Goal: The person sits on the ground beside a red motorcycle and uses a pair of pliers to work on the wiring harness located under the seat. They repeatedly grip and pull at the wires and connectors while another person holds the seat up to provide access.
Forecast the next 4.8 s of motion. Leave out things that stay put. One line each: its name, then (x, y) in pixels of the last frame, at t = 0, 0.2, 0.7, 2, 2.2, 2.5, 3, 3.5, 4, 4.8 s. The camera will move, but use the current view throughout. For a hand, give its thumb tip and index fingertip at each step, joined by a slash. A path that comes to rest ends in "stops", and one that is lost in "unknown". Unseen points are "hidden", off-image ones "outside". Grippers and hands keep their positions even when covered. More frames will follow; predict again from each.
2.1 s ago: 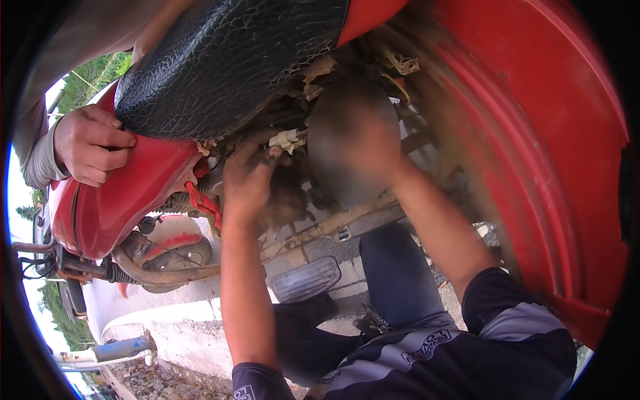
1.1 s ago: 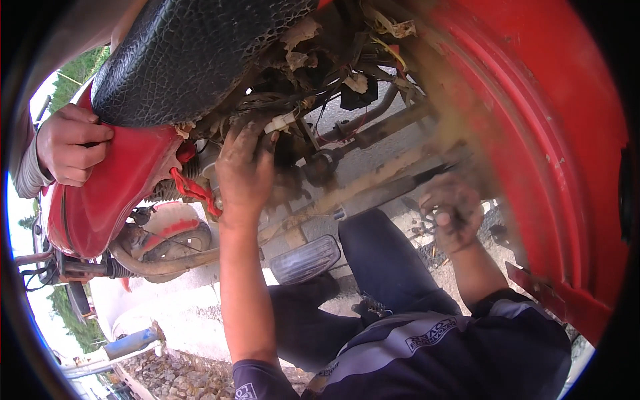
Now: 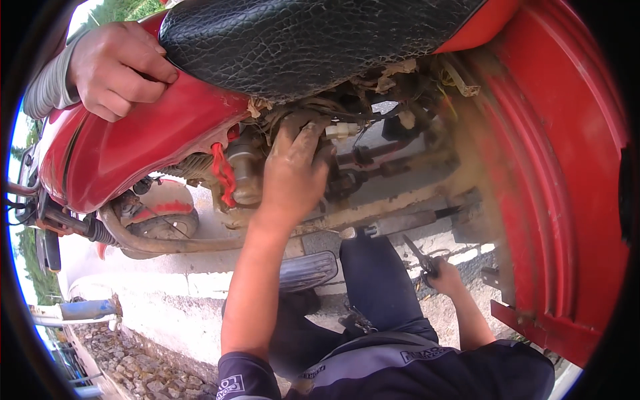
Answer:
large black-handled scissors: (424, 261) (408, 288) (342, 251) (227, 205) (225, 205) (242, 185) (263, 171) (260, 169) (272, 179) (298, 168)
white wiring connector plug: (336, 131) (334, 133) (337, 132) (340, 128) (337, 125) (338, 124) (340, 130) (343, 133) (349, 129) (340, 133)
left hand: (324, 151)/(323, 123) (321, 146)/(316, 123) (329, 138)/(336, 140) (201, 234)/(198, 215) (215, 226)/(210, 212) (232, 216)/(225, 198) (245, 219)/(238, 194) (238, 204)/(245, 176) (270, 208)/(274, 183) (253, 197)/(247, 179)
right hand: (427, 275)/(433, 265) (406, 309)/(408, 290) (349, 289)/(340, 263) (344, 123)/(332, 138) (350, 123)/(340, 124) (357, 119)/(336, 120) (357, 121)/(334, 133) (357, 122)/(344, 142) (360, 118)/(341, 134) (333, 117)/(331, 143)

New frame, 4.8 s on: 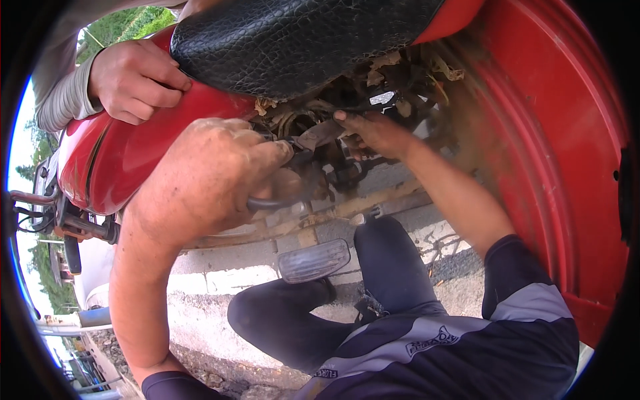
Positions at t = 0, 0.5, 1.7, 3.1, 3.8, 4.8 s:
large black-handled scissors: (298, 152) (368, 96) (355, 296) (347, 290) stops
white wiring connector plug: (342, 125) (335, 129) (331, 135) (297, 126) (337, 118) (340, 123)
left hand: (265, 184)/(258, 168) (351, 96)/(348, 98) (343, 299)/(343, 297) (294, 129)/(294, 117) (335, 126)/(328, 111) (344, 125)/(336, 115)
right hand: (334, 110)/(334, 135) (345, 114)/(336, 138) (352, 102)/(354, 130) (352, 112)/(353, 137) (367, 128)/(392, 127) (352, 138)/(359, 138)

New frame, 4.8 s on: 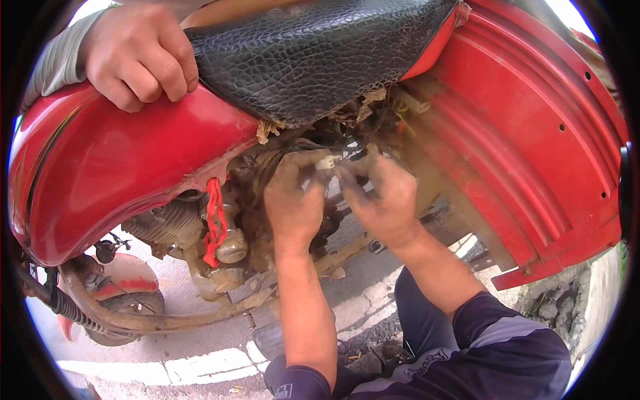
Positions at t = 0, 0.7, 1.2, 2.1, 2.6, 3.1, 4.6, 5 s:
white wiring connector plug: (327, 163) (308, 177) (268, 182) (313, 182) (331, 168) (322, 164) (317, 179) (312, 181)
left hand: (327, 167)/(318, 158) (314, 184)/(293, 165) (265, 198)/(253, 175) (308, 191)/(286, 165) (308, 174)/(317, 168) (300, 162)/(317, 162) (298, 176)/(303, 166) (296, 174)/(308, 162)
right hand: (343, 174)/(352, 172) (328, 194)/(333, 186) (322, 222)/(329, 211) (319, 181)/(315, 177) (337, 151)/(321, 172) (337, 147)/(319, 164) (324, 193)/(323, 180) (318, 193)/(321, 181)

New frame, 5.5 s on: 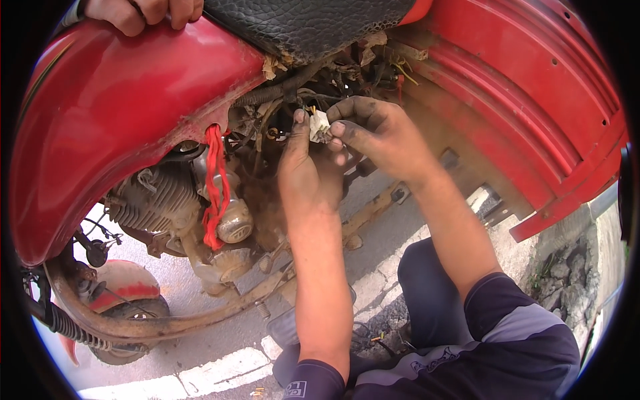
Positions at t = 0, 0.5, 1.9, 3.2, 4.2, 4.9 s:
white wiring connector plug: (319, 126) (328, 129) (332, 134) (321, 140) (322, 139) (311, 148)
off-white wiring connector socket: hidden hidden hidden (333, 113) (345, 126) (349, 121)
left hand: (292, 117)/(310, 115) (305, 113)/(316, 114) (306, 125)/(311, 117) (311, 128)/(311, 122) (310, 127)/(313, 123) (319, 131)/(319, 123)
right hand: (334, 128)/(328, 126) (339, 135)/(338, 137) (339, 157)/(355, 157) (341, 115)/(342, 120) (343, 111)/(339, 118) (361, 96)/(354, 88)

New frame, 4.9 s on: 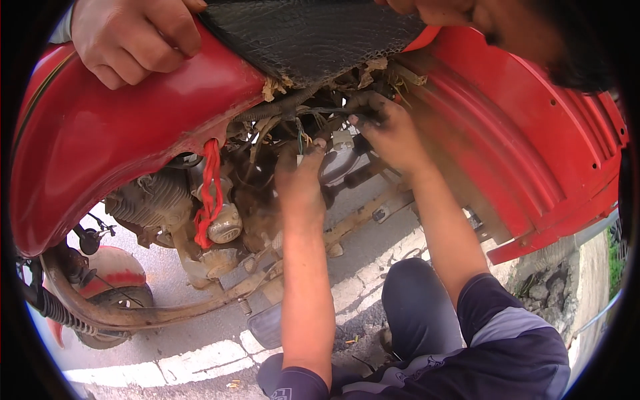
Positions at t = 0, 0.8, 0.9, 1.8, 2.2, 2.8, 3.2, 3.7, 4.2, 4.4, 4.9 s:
white wiring connector plug: (302, 160) hidden hidden hidden hidden hidden hidden hidden hidden hidden (321, 147)
off-white wiring connector socket: (341, 138) (331, 146) (329, 147) (342, 152) (339, 144) (357, 138) (346, 143) (344, 143) (356, 143) stops
left hand: (311, 145)/(312, 137) (325, 129)/(320, 121) (322, 134)/(314, 126) (330, 137)/(332, 127) (323, 135)/(328, 130) (335, 127)/(333, 123) (334, 127)/(335, 120) (332, 122)/(334, 115) (332, 124)/(334, 123) (331, 124)/(334, 126) (298, 141)/(326, 132)
right hand: (356, 115)/(350, 106) (343, 118)/(351, 98) (342, 121)/(348, 104) (355, 135)/(363, 137) (347, 118)/(334, 123) (355, 127)/(345, 121) (346, 120)/(340, 124) (348, 119)/(343, 123) (337, 112)/(334, 117) (342, 115)/(337, 122) (343, 113)/(336, 122)

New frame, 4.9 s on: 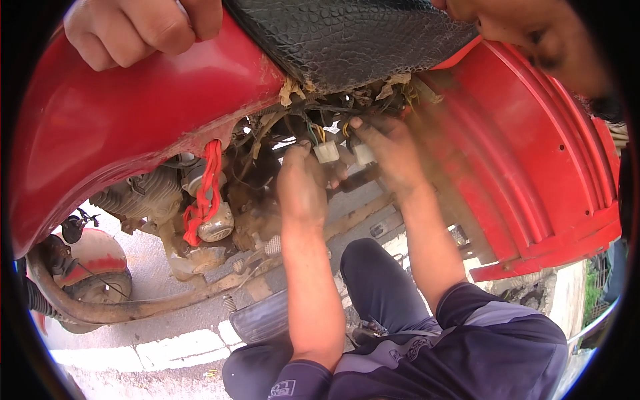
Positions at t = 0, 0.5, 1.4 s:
left hand: (302, 143)/(333, 138) (305, 133)/(319, 132) (311, 135)/(313, 131)
right hand: (353, 120)/(344, 127) (350, 120)/(347, 133) (357, 177)/(353, 179)

